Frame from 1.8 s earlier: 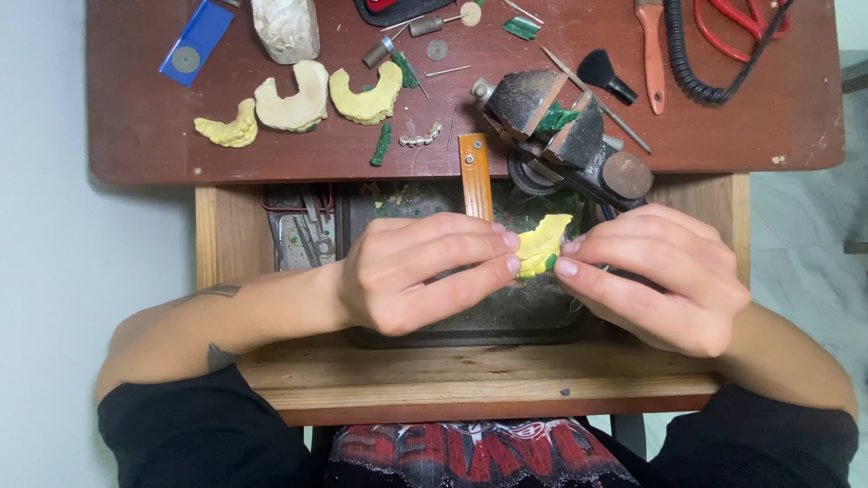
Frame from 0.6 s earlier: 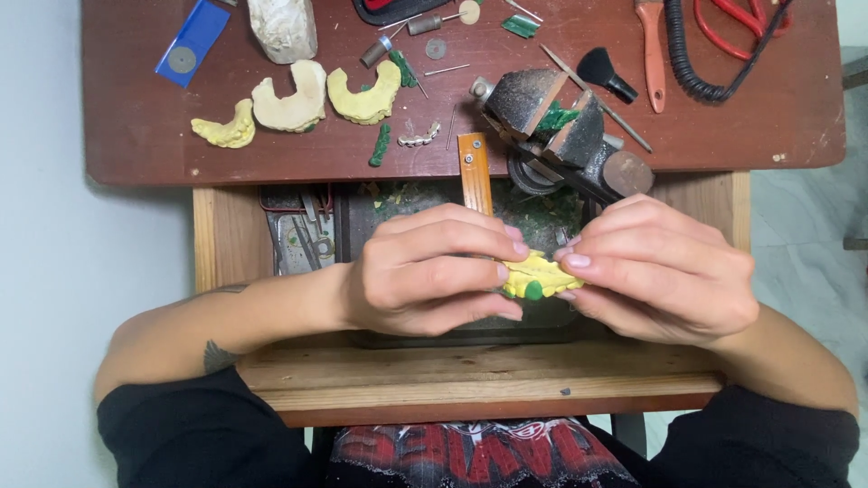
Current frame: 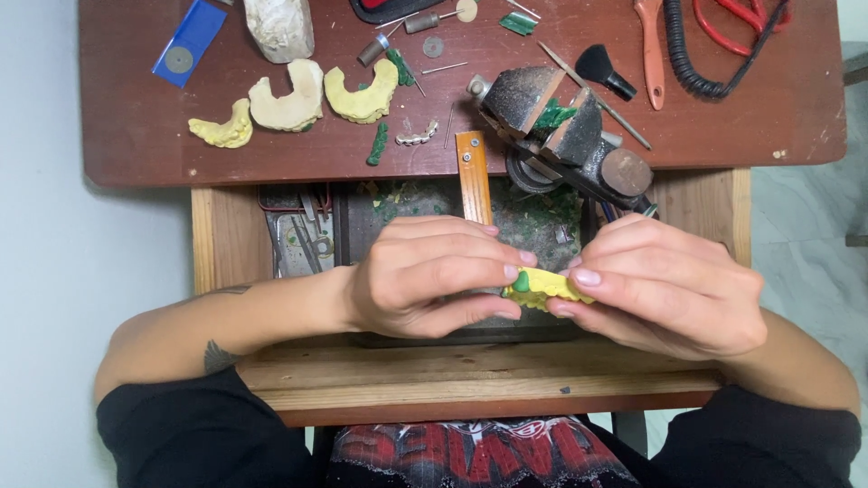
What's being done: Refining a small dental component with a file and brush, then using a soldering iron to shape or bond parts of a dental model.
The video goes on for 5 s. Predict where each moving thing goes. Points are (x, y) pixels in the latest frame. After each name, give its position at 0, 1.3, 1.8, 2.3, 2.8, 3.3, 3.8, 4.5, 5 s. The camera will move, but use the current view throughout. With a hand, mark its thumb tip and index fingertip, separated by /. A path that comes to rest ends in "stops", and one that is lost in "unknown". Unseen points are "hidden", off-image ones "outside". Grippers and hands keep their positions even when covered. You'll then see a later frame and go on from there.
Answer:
yellow dental model: (540, 285) (532, 269) (543, 271) (543, 255) (541, 260) (538, 265) (539, 273) (539, 270) (524, 288)
small green wax tooth cap: (521, 281) (544, 261) (551, 284) (547, 277) (549, 278) (548, 276) (550, 284) (543, 289) (543, 279)
left hand: (516, 315)/(511, 275) (499, 282)/(510, 245) (509, 298)/(523, 268) (509, 287)/(526, 265) (513, 301)/(526, 269) (510, 292)/(522, 257) (509, 300)/(523, 264) (507, 301)/(521, 276) (511, 342)/(518, 280)
right hand: (547, 299)/(577, 276) (562, 289)/(591, 262) (567, 283)/(587, 263) (559, 266)/(588, 249) (561, 279)/(567, 264) (563, 276)/(573, 264) (561, 282)/(571, 267) (563, 285)/(573, 270) (548, 287)/(550, 268)

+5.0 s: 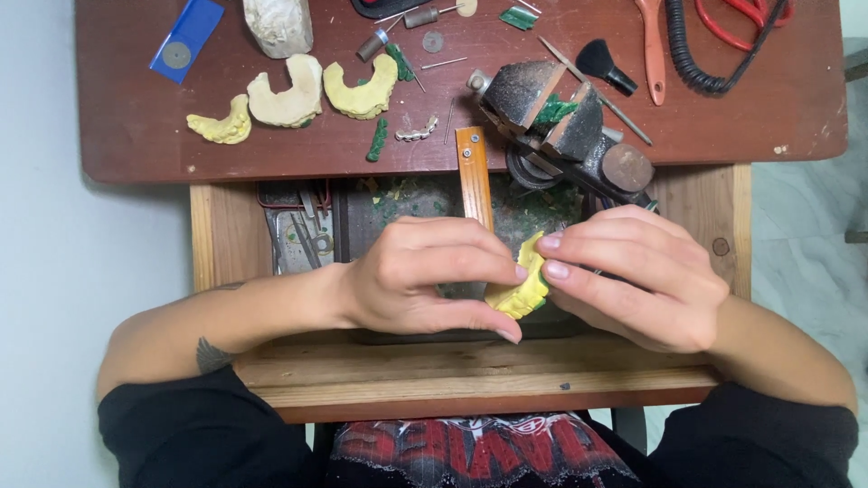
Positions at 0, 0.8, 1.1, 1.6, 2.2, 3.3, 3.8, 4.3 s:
small green wax tooth cap: (544, 275) (547, 278) (549, 277) (547, 275) (547, 278) (524, 284) (527, 286) (539, 283)
left hand: (512, 338)/(519, 276) (513, 337)/(515, 279) (511, 339)/(515, 279) (513, 334)/(514, 276) (512, 332)/(518, 276) (512, 306)/(522, 272) (509, 331)/(518, 280) (498, 340)/(510, 273)
right hand: (548, 283)/(551, 264) (547, 287)/(549, 269) (550, 290)/(552, 269) (550, 285)/(553, 261) (558, 287)/(561, 267) (543, 284)/(560, 263) (542, 299)/(570, 275) (551, 290)/(563, 267)

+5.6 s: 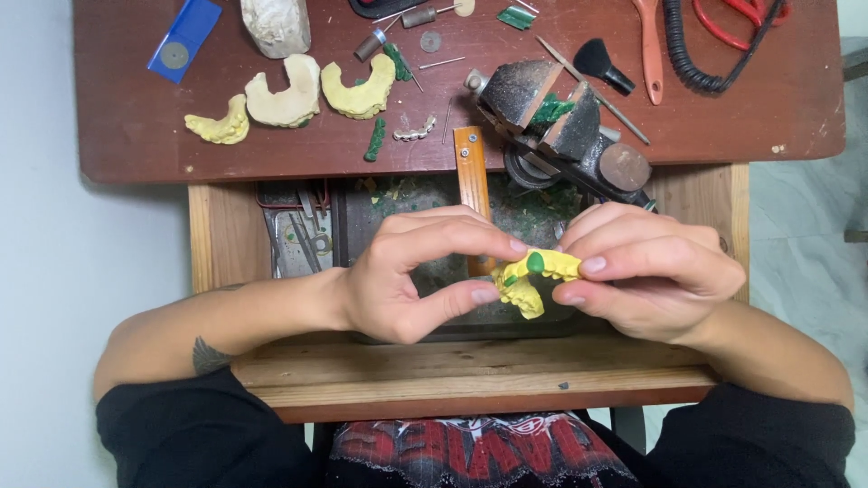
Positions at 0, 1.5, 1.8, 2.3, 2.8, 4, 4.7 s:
yellow dental model: (528, 271) (527, 270) (527, 271) (524, 277) (522, 285) (515, 275) (509, 247)
small green wax tooth cap: (536, 262) (506, 284) (505, 286) (502, 289) (522, 301) hidden (666, 94)
left hand: (495, 290)/(518, 251) (508, 292)/(509, 270) (512, 295)/(509, 274) (517, 300)/(507, 275) (512, 311)/(511, 275) (515, 318)/(511, 272) (506, 292)/(502, 233)
right hand: (557, 292)/(589, 268) (528, 289)/(554, 272) (529, 291)/(552, 275) (529, 293)/(548, 281) (541, 299)/(562, 272) (540, 280)/(538, 263) (651, 99)/(671, 88)

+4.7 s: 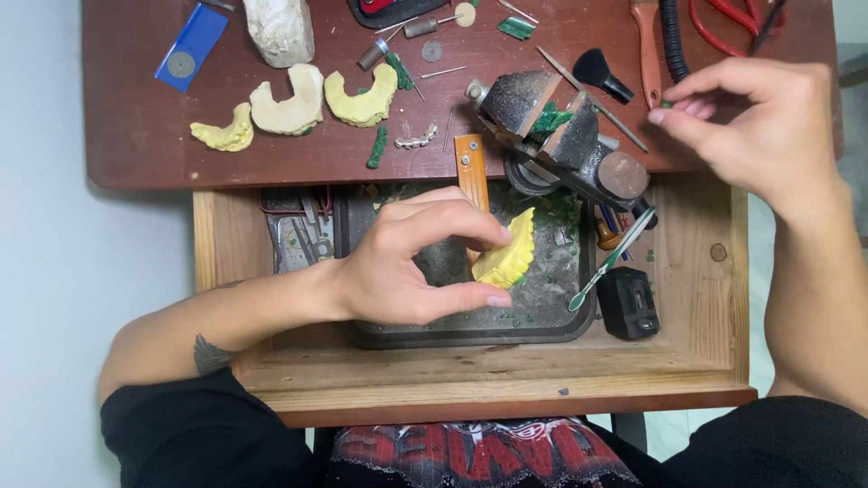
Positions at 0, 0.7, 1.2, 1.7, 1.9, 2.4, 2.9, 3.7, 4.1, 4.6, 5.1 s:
yellow dental model: (510, 255) (498, 225) (499, 235) (478, 212) (479, 215) (480, 233) (476, 255) (479, 209) (478, 217) (484, 191) (486, 194)
small green wax tooth cap: (665, 106) (639, 123) stops
green and blue soldering iron: hidden hidden hidden hidden hidden hidden hidden (860, 152) (754, 136) (730, 155) (728, 155)
left hand: (507, 300)/(504, 242) (498, 275)/(504, 190) (500, 289)/(498, 202) (488, 278)/(472, 144) (492, 285)/(477, 155) (492, 301)/(468, 177) (481, 333)/(461, 217) (487, 231)/(494, 196) (483, 240)/(479, 198) (478, 204)/(492, 179) (473, 203)/(492, 179)
right hand: (651, 109)/(671, 98) (827, 148)/(834, 163) (756, 195)/(752, 188) (748, 190)/(753, 190) (709, 221)/(717, 224) (699, 197)/(711, 208) (732, 237)/(747, 259) outside/(867, 126) (753, 152)/(752, 119) (724, 161)/(735, 141) (717, 160)/(731, 140)

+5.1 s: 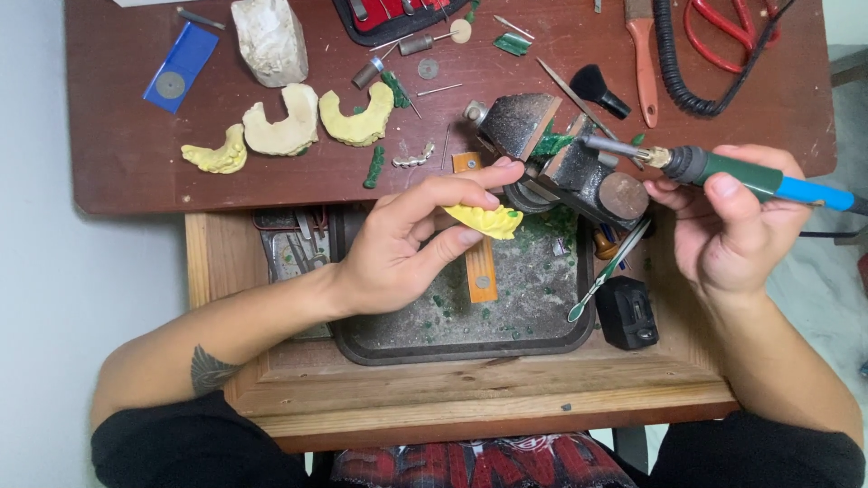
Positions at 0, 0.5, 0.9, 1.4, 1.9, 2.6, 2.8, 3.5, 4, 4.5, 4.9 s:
green and blue soldering iron: (726, 171) (725, 170) (724, 170) (730, 192) (688, 213) (679, 212) stops
left hand: (474, 229)/(493, 206) (472, 227)/(490, 197) (471, 227)/(483, 204) (474, 226)/(484, 205) (468, 220)/(477, 200) stops
right hand: (715, 176)/(729, 156) (716, 177)/(733, 155) (715, 178)/(733, 155) (729, 207)/(738, 173) (680, 231)/(688, 190) (672, 233)/(683, 190) stops

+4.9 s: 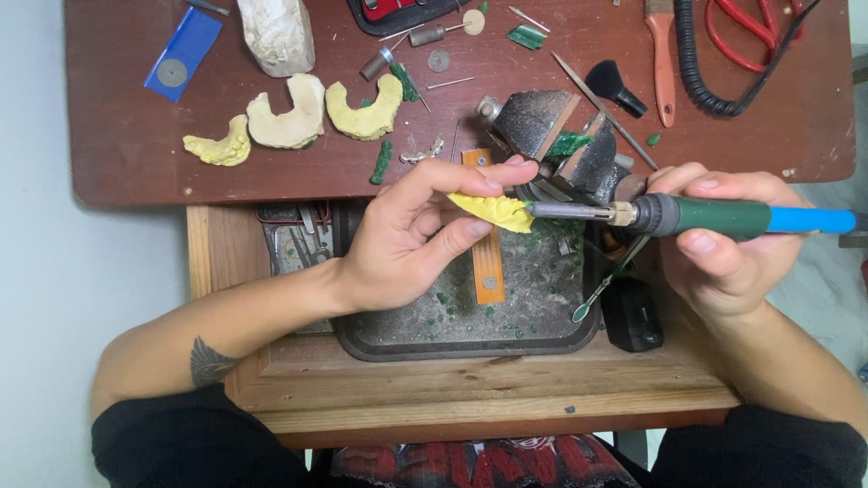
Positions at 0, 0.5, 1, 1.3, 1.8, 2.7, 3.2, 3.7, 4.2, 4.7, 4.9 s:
yellow dental model: (494, 211) (494, 212) (494, 211) (495, 211) (500, 214) (497, 222) (511, 227) stops
green and blue soldering iron: (696, 216) (698, 215) (698, 214) (699, 216) (757, 193) (749, 175) (750, 175) (749, 175) (711, 227) (699, 225) (698, 224)
left hand: (481, 221)/(491, 198) (481, 221)/(492, 197) (481, 221)/(492, 197) (481, 221)/(492, 197) (478, 222)/(495, 191) (500, 256)/(500, 174) (512, 246)/(513, 188) (502, 245)/(515, 185) stops
right hand: (687, 238)/(701, 192) (690, 235)/(701, 192) (690, 235)/(704, 190) (691, 237)/(704, 191) (756, 211)/(765, 170) (750, 183)/(774, 157) (749, 183)/(774, 157) (750, 183)/(775, 158) (703, 241)/(723, 204) (686, 239)/(706, 206) (687, 239)/(707, 205)

